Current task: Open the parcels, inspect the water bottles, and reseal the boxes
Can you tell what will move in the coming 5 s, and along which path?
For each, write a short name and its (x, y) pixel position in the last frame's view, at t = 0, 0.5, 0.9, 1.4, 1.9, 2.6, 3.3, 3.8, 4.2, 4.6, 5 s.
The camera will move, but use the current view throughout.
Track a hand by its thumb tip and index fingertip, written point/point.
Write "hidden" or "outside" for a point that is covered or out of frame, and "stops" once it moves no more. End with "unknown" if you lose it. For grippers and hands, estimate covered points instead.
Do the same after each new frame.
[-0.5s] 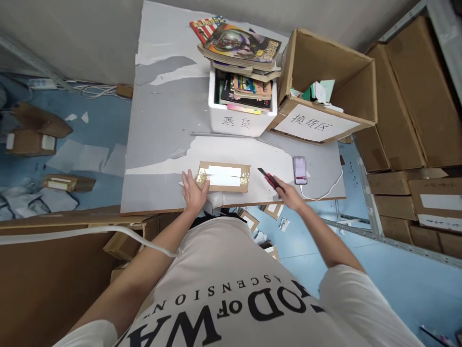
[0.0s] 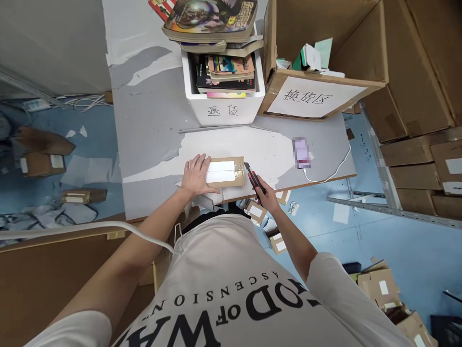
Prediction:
small cardboard parcel box: (220, 173) (220, 173) (220, 174) (220, 172) (217, 168) (217, 168) (218, 167) (212, 163) (213, 160) stops
red and black utility knife: (253, 178) (253, 180) (254, 186) (274, 190) (237, 175) (205, 147) (233, 188) (218, 146) (243, 170) (245, 168) (240, 166)
left hand: (219, 189)/(210, 157) (220, 189)/(212, 158) (220, 190)/(212, 158) (215, 180)/(207, 154) (190, 165)/(194, 164) (208, 189)/(208, 188) (202, 148)/(202, 143) (193, 179)/(190, 178) (201, 179)/(187, 149) (212, 178)/(202, 145) (212, 180)/(203, 147)
right hand: (256, 187)/(258, 175) (260, 190)/(255, 179) (261, 198)/(257, 185) (276, 193)/(276, 187) (249, 170)/(251, 169) (230, 148)/(233, 147) (243, 189)/(243, 185) (244, 142)/(242, 140) (252, 166)/(253, 156) stops

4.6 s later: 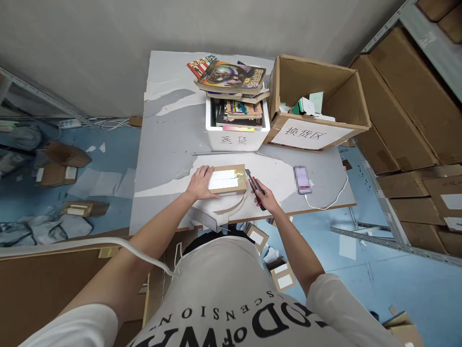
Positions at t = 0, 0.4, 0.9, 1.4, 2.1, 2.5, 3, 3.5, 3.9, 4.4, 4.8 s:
red and black utility knife: (256, 189) (253, 187) (250, 188) (251, 198) (274, 194) (263, 196) (248, 213) stops
left hand: (220, 198)/(214, 167) (219, 199)/(215, 169) (220, 198)/(215, 169) (220, 197)/(215, 170) (220, 194)/(215, 175) (216, 200)/(222, 192) (217, 201)/(223, 193) (216, 201)/(219, 189) (201, 195)/(203, 175) (211, 189)/(216, 190) (215, 199)/(206, 185)
right hand: (255, 190)/(257, 178) (255, 188)/(257, 177) (255, 189)/(256, 178) (259, 201)/(257, 187) (278, 199)/(281, 191) (266, 197)/(272, 188) (226, 172)/(224, 171) (229, 162)/(229, 153) (229, 194)/(227, 194) (234, 187)/(231, 190) (240, 188)/(245, 185)

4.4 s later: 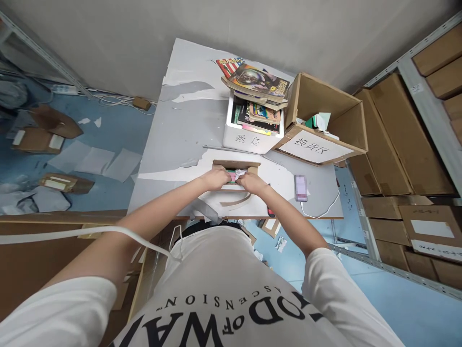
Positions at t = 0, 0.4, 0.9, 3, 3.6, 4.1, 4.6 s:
small cardboard parcel box: (236, 176) (234, 181) (234, 182) (233, 192) (235, 186) (237, 186) (238, 183)
crumpled white packing paper: (240, 174) (240, 174) (235, 173) (232, 182) (235, 184) (235, 186) (239, 181)
left hand: (223, 181)/(226, 183) (225, 191)/(217, 178) (227, 198)/(221, 177) (226, 188)/(225, 186) (229, 189)/(231, 187) (227, 188)/(230, 186) (230, 184)/(233, 181)
right hand: (244, 183)/(240, 186) (250, 185)/(254, 184) (233, 181)/(243, 173) (235, 181)/(235, 184) (237, 179)/(238, 177) (245, 187)/(244, 183) (250, 182)/(247, 177)

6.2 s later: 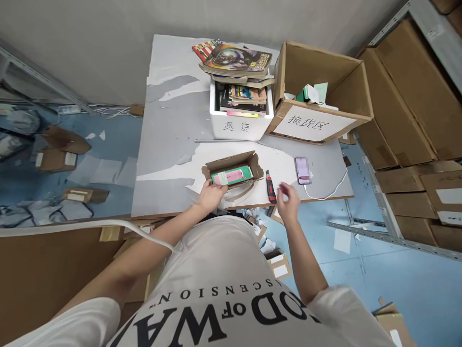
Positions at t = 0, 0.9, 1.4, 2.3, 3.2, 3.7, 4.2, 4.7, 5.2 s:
small cardboard parcel box: (232, 173) (229, 172) (229, 171) (177, 149) stops
green and pink product box: (232, 176) (226, 173) (220, 175) (241, 174) (251, 175) (253, 174) (252, 172) (248, 173) (244, 157)
light green water bottle: hidden hidden hidden hidden hidden hidden hidden (251, 172) (254, 157)
left hand: (220, 193)/(224, 192) (220, 192)/(225, 191) (218, 192)/(224, 191) (170, 172)/(179, 166) (247, 181)/(254, 167) (244, 173)/(247, 164) (243, 180)/(245, 164) (248, 185)/(244, 166) (248, 194)/(233, 161)
right hand: (276, 187)/(272, 182) (246, 175)/(240, 164) (237, 179)/(231, 165) (261, 170)/(251, 166) (256, 183)/(252, 187) (260, 184)/(258, 187) (247, 178)/(252, 175) (249, 178)/(252, 169) (274, 137)/(277, 127)

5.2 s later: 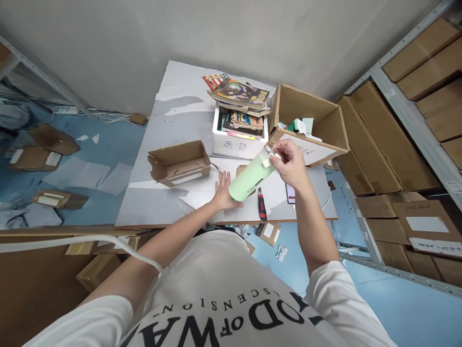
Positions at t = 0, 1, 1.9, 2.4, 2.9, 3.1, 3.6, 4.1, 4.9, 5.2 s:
green and pink product box: (242, 173) hidden hidden hidden hidden hidden (238, 179) (236, 184) stops
light green water bottle: (252, 174) (238, 187) (246, 185) (242, 187) (234, 190) (239, 182) (248, 181) (241, 188) hidden hidden
left hand: (242, 208)/(230, 176) (234, 213)/(231, 201) (244, 219)/(230, 198) (221, 202)/(234, 200) (219, 202)/(236, 210) (216, 197)/(231, 207) (244, 202)/(237, 171) (241, 199)/(238, 179) (241, 202)/(239, 190) (240, 199)/(236, 184)
right hand: (269, 159)/(272, 152) (250, 165)/(253, 160) (258, 166)/(259, 154) (270, 175)/(257, 153) (249, 168)/(249, 161) (257, 164)/(258, 152) (256, 183)/(260, 171) (238, 191)/(242, 187) (243, 185)/(248, 174) (243, 189)/(241, 180)

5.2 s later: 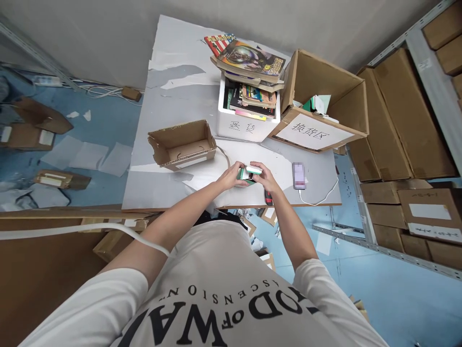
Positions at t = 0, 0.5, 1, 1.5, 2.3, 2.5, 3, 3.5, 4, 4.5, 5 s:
small cardboard parcel box: (183, 146) (183, 146) (183, 146) (183, 146) (183, 146) (183, 146) (184, 144) (221, 171) (222, 172) (223, 170) (225, 174)
green and pink product box: (248, 173) (248, 173) (258, 173) (415, 88) (349, 114) stops
left hand: (249, 185)/(245, 170) (248, 184)/(245, 169) (242, 189)/(237, 162) (204, 204)/(196, 190) (189, 218)/(184, 211) (177, 190)/(168, 185) (178, 169)/(169, 162) (200, 174)/(198, 166) (197, 182)/(197, 175) (202, 192)/(201, 184) (210, 178)/(200, 171)
right hand: (253, 176)/(250, 166) (248, 181)/(247, 169) (256, 178)/(255, 168) (409, 101)/(430, 93) (338, 123)/(344, 120) unknown

